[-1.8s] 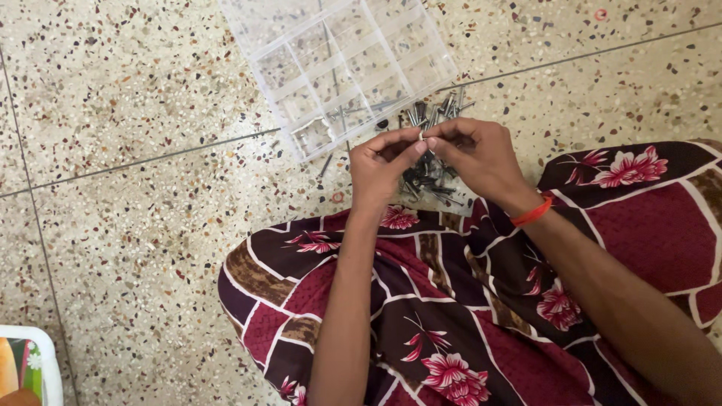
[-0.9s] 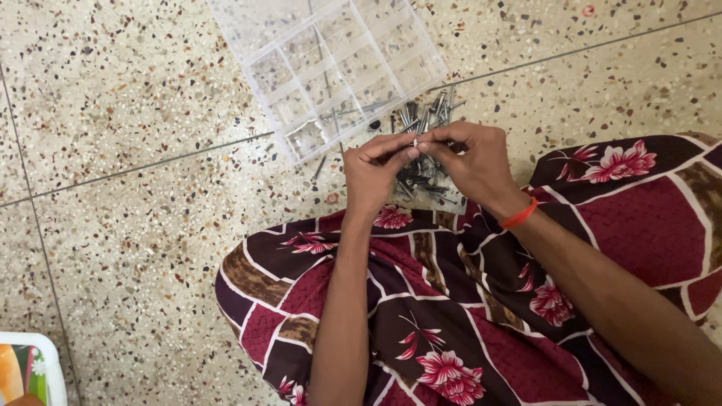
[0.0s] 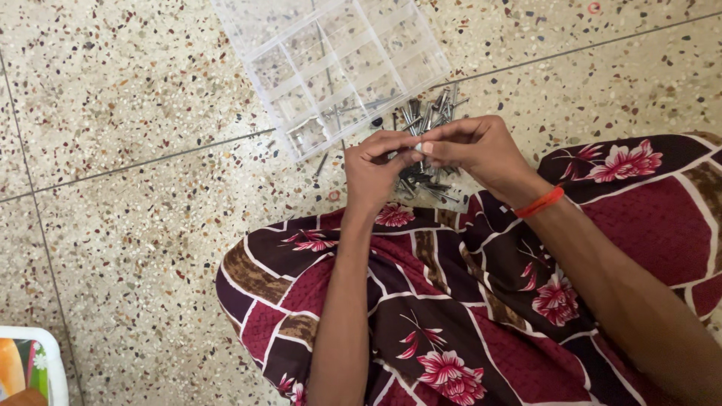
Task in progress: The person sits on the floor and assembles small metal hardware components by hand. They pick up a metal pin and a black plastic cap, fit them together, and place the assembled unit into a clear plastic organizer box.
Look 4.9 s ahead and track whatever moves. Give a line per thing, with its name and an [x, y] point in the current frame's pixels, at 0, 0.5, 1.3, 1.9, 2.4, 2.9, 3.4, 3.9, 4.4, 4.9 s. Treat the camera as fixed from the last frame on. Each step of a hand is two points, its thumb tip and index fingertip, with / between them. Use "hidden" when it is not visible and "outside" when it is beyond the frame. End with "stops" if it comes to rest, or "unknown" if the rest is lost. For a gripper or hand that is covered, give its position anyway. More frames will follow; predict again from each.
small white plastic clip with metal pin: [419, 147] [418, 146] [417, 143] [400, 159] hidden hidden hidden hidden hidden hidden
left hand: [419, 155]/[416, 138] [415, 151]/[412, 138] [411, 148]/[411, 136] [394, 160]/[394, 158] [311, 137]/[305, 133] [310, 138]/[304, 134] [315, 137]/[313, 128] [315, 139]/[312, 130] [323, 138]/[326, 131] [381, 195]/[366, 173]
right hand: [432, 148]/[425, 140] [425, 150]/[421, 136] [424, 148]/[428, 109] [419, 162]/[416, 128] [421, 150]/[419, 125] [420, 151]/[418, 126] [418, 150]/[415, 128] [419, 153]/[416, 130] [443, 150]/[445, 141] [459, 201]/[471, 184]

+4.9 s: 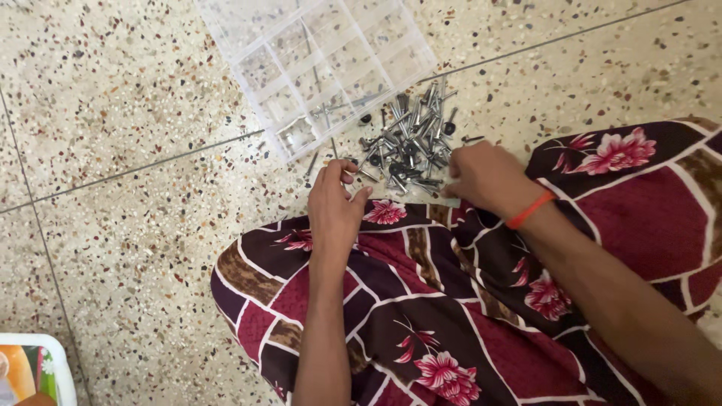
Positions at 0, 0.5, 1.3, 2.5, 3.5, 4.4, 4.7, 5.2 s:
left hand: [368, 192]/[352, 171] [426, 200]/[422, 195] [635, 363]/[634, 363] [399, 207]/[409, 192] [397, 205]/[384, 157] [371, 186]/[364, 181] [373, 173]/[369, 162] [388, 182]/[387, 159]
right hand: [448, 195]/[460, 178] [429, 153]/[431, 145] [418, 171]/[420, 163] [454, 151]/[452, 105] [444, 161]/[447, 132] [433, 168]/[428, 150] [424, 179]/[416, 150] [428, 177]/[429, 128]

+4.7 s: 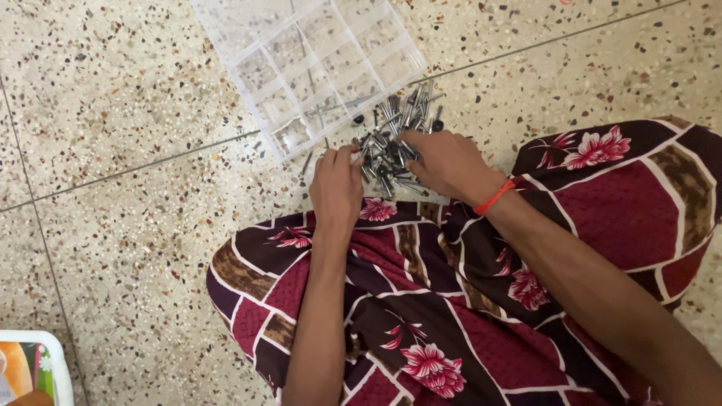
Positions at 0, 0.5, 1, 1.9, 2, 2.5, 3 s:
left hand: [360, 160]/[356, 150] [374, 169]/[373, 147] [374, 168]/[367, 144] [373, 170]/[366, 142] [375, 169]/[368, 143] [376, 170]/[371, 147] [378, 163]/[373, 158]
right hand: [409, 167]/[401, 138] [413, 165]/[414, 117] [425, 162]/[434, 125] [423, 197]/[420, 154] [420, 204]/[414, 155] [415, 207]/[410, 146] [409, 211]/[412, 148]

